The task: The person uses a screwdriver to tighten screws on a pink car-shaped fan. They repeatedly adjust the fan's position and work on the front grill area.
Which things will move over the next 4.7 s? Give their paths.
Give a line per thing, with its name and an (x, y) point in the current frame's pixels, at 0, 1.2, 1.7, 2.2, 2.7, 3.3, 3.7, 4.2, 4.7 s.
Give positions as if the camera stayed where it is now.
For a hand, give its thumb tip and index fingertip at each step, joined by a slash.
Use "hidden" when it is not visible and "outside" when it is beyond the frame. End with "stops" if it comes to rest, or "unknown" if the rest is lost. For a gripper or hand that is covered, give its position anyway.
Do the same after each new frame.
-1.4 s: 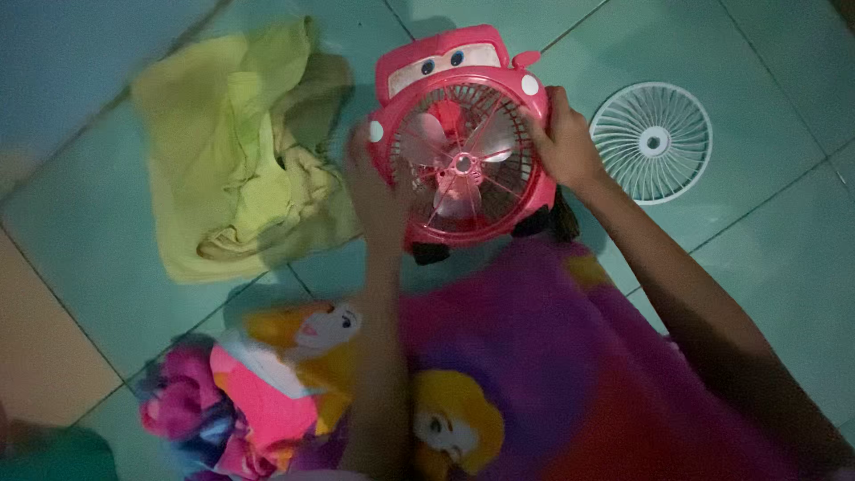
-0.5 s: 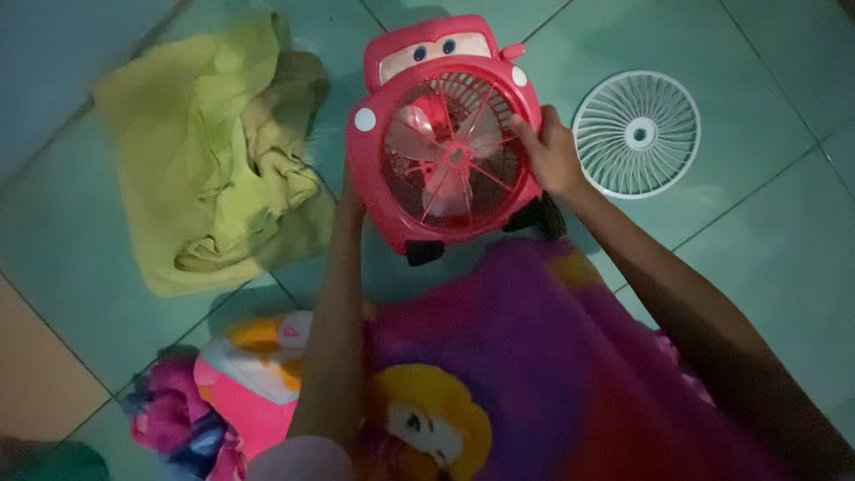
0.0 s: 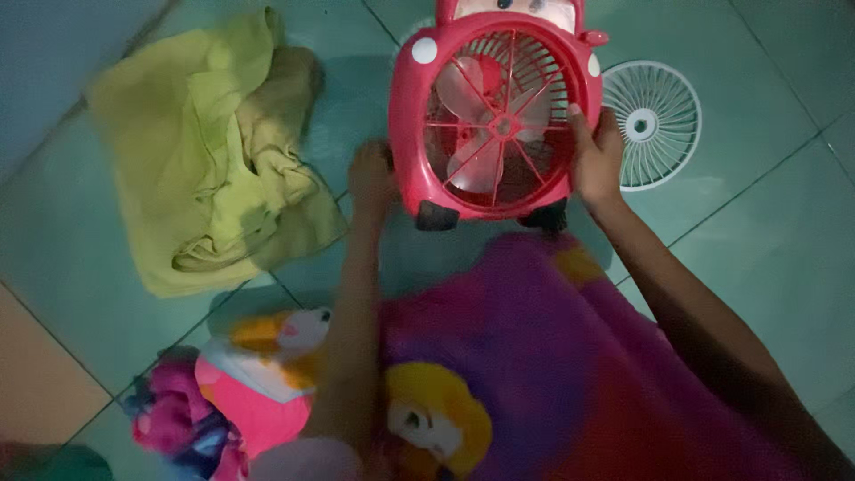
pink car-shaped fan: (497, 107) (462, 138) (459, 142) (460, 138) (461, 135) (452, 134) stops
small metal screw: hidden hidden hidden hidden hidden hidden (581, 193) (532, 161) (529, 191)
left hand: (412, 153)/(390, 151) (433, 118)/(428, 102) (441, 124)/(421, 124) (416, 117)/(414, 91) (456, 137)/(450, 107) (534, 199)/(524, 161) (579, 205)/(575, 181) (528, 173)/(529, 158) (511, 202)/(510, 186)
right hand: (576, 111)/(574, 109) (608, 96)/(613, 93) (594, 195)/(602, 151) (586, 190)/(595, 163) (589, 192)/(592, 175) (618, 179)/(605, 182) (591, 192)/(572, 193) (595, 171)/(582, 159) (544, 215)/(574, 189)

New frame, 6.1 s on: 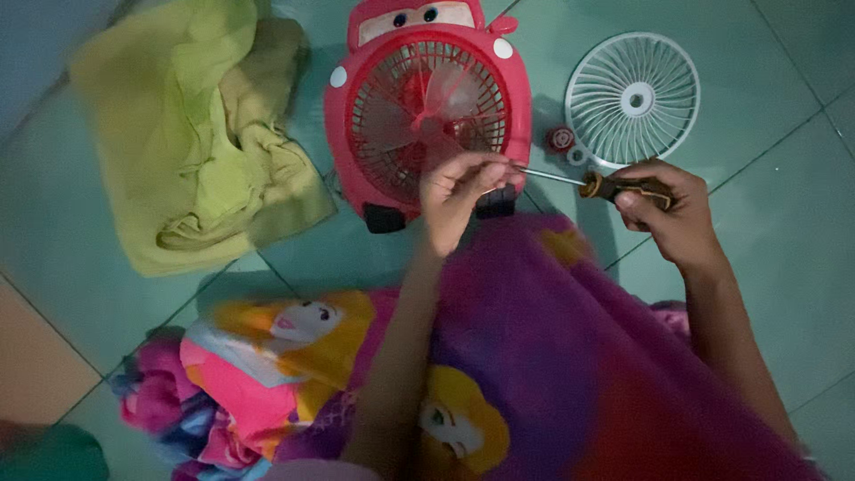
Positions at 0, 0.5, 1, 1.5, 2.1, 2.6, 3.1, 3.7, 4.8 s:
pink car-shaped fan: (426, 110) (426, 110) (426, 110) (426, 110) (434, 108) (448, 126) (440, 130) (437, 128) (431, 115)
black and yellow screwdriver: (608, 187) (601, 185) (591, 176) (560, 188) (591, 110) (588, 83) (542, 105) (523, 113) (506, 88)
small metal screw: (514, 167) (506, 166) (496, 160) (482, 157) (496, 84) (489, 77) (448, 85) hidden hidden
left hand: (492, 168)/(504, 158) (489, 169)/(495, 157) (482, 162)/(486, 152) (472, 187)/(454, 117) (357, 72)/(337, 81) (389, 104)/(349, 97) (380, 125)/(339, 115) (382, 123)/(339, 115) (390, 114)/(352, 113)
right hand: (620, 198)/(615, 183) (619, 188)/(615, 181) (609, 172)/(604, 179) (585, 186)/(565, 184) (637, 118)/(625, 104) (637, 73)/(630, 84) (548, 110)/(568, 101) (518, 115)/(541, 101) (498, 90)/(515, 80)

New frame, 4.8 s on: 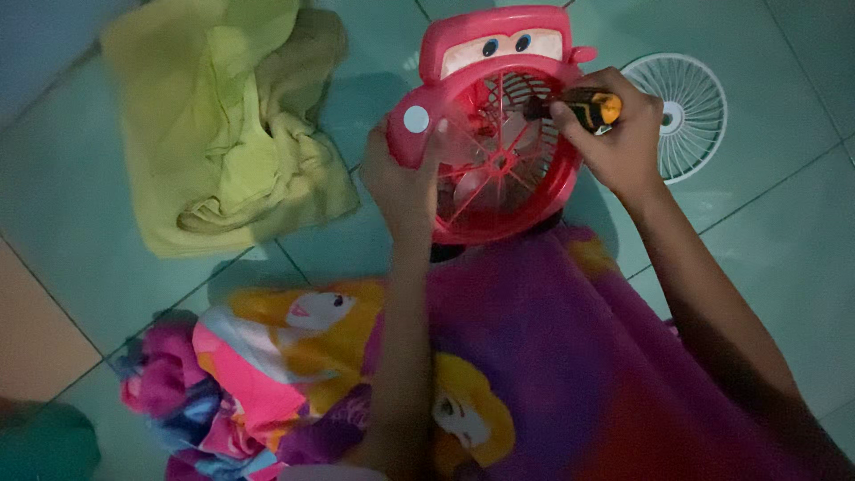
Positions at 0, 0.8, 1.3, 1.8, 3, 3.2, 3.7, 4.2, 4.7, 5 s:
black and yellow screwdriver: (568, 108) (549, 104) (542, 106) (526, 103) (541, 108) (543, 108) (550, 115) (548, 120) (553, 110) (557, 123)
left hand: (446, 123)/(402, 117) (446, 124)/(401, 113) (442, 116)/(398, 109) (441, 115)/(398, 106) (451, 125)/(418, 106) (448, 129)/(417, 107) (451, 128)/(410, 109) (453, 128)/(405, 107) (451, 130)/(409, 108) (459, 126)/(411, 103)
right hand: (556, 108)/(575, 100) (537, 115)/(559, 96) (534, 114)/(565, 69) (540, 109)/(571, 79) (548, 113)/(587, 98) (566, 100)/(604, 122) (556, 135)/(586, 104) (553, 156)/(589, 112) (584, 86)/(612, 144) (572, 144)/(594, 109)

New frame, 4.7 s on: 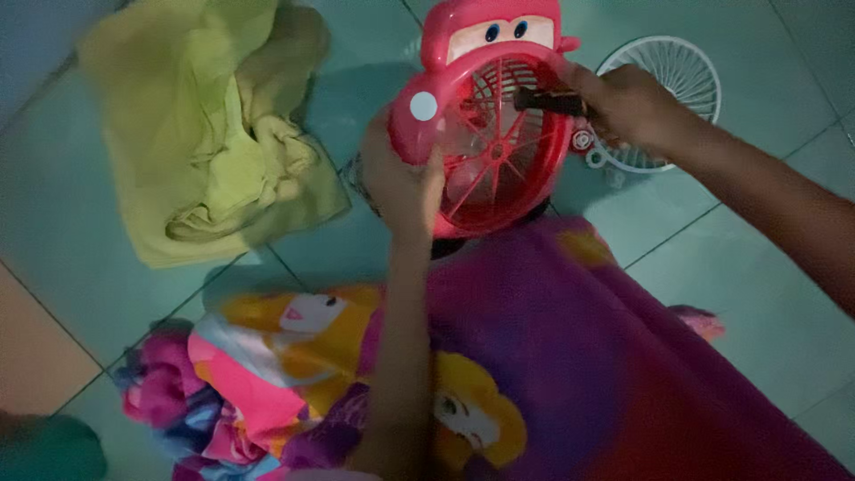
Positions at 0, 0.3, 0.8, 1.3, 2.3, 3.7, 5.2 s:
pink car-shaped fan: (488, 120) (492, 121) (494, 118) (485, 125) (494, 133) (491, 130) (504, 146)
black and yellow screwdriver: (541, 100) (544, 112) (540, 102) (533, 114) (534, 121) (529, 103) (530, 115)
left hand: (439, 123)/(395, 102) (447, 118)/(397, 98) (450, 121)/(406, 100) (435, 132)/(395, 108) (442, 138)/(398, 110) (444, 136)/(403, 119) (436, 153)/(407, 146)
right hand: (570, 74)/(601, 132) (560, 132)/(581, 96) (565, 89)/(598, 132) (560, 145)/(566, 99) (551, 150)/(562, 108) (544, 97)/(567, 128) (587, 113)/(539, 96)

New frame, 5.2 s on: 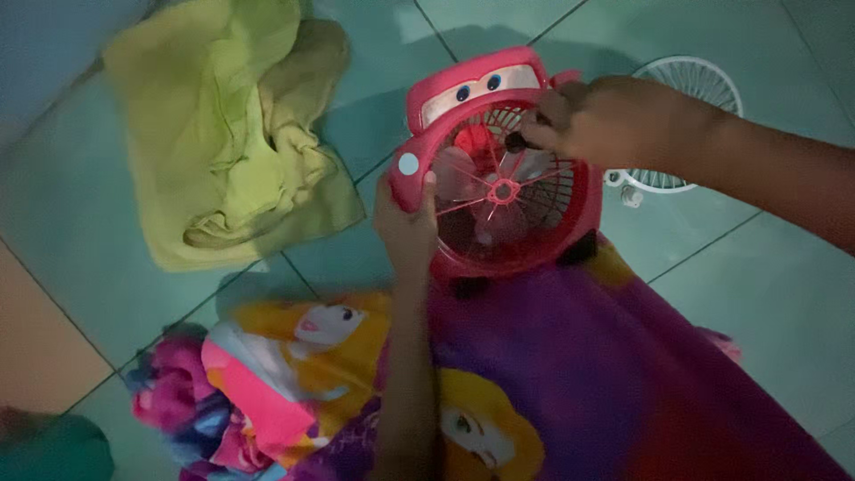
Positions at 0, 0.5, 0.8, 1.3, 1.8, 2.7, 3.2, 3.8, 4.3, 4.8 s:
black and yellow screwdriver: (521, 140) (518, 131) (529, 135) (551, 158) (559, 145) (544, 151) (549, 143) (543, 144) (543, 145) (559, 147)
left hand: (431, 175)/(403, 167) (446, 171)/(413, 156) (448, 173)/(415, 153) (457, 175)/(417, 147) (458, 179)/(420, 146) (451, 174)/(415, 143) (452, 168)/(419, 144) (450, 171)/(417, 150) (448, 171)/(414, 149) (456, 170)/(421, 145)
right hand: (576, 140)/(530, 123) (525, 132)/(530, 134) (537, 126)/(546, 116) (560, 189)/(580, 148) (578, 126)/(603, 177) (554, 175)/(573, 143) (543, 159)/(577, 126) (555, 167)/(568, 134) (561, 134)/(590, 158) (592, 174)/(600, 132)

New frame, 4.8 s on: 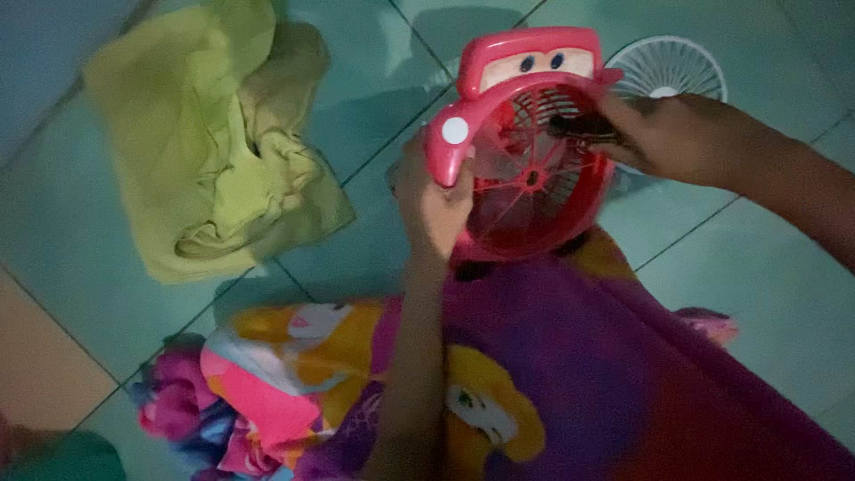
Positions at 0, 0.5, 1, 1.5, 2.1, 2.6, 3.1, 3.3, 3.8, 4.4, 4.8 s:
pink car-shaped fan: (524, 147) (521, 147) (525, 145) (516, 146) (508, 150) stops
black and yellow screwdriver: (574, 127) (568, 130) (570, 122) (549, 140) (548, 131) (538, 122) (549, 133) (542, 137) (551, 118) (547, 124) (553, 110)
left hand: (473, 151)/(437, 126) (466, 149)/(435, 129) (473, 148)/(442, 126) (459, 147)/(423, 128) (450, 154)/(421, 137) (446, 155)/(409, 140) (454, 156)/(416, 130) (453, 154)/(411, 135) (450, 153)/(411, 130) (451, 155)/(412, 138) (444, 154)/(408, 136)
right hand: (609, 154)/(616, 111) (580, 154)/(601, 110) (576, 116)/(581, 119) (556, 170)/(556, 125) (571, 155)/(564, 90) (541, 137)/(557, 96) (543, 158)/(574, 106) (548, 168)/(563, 118) (563, 88)/(586, 138) (543, 137)/(577, 99) (565, 122)/(575, 75)

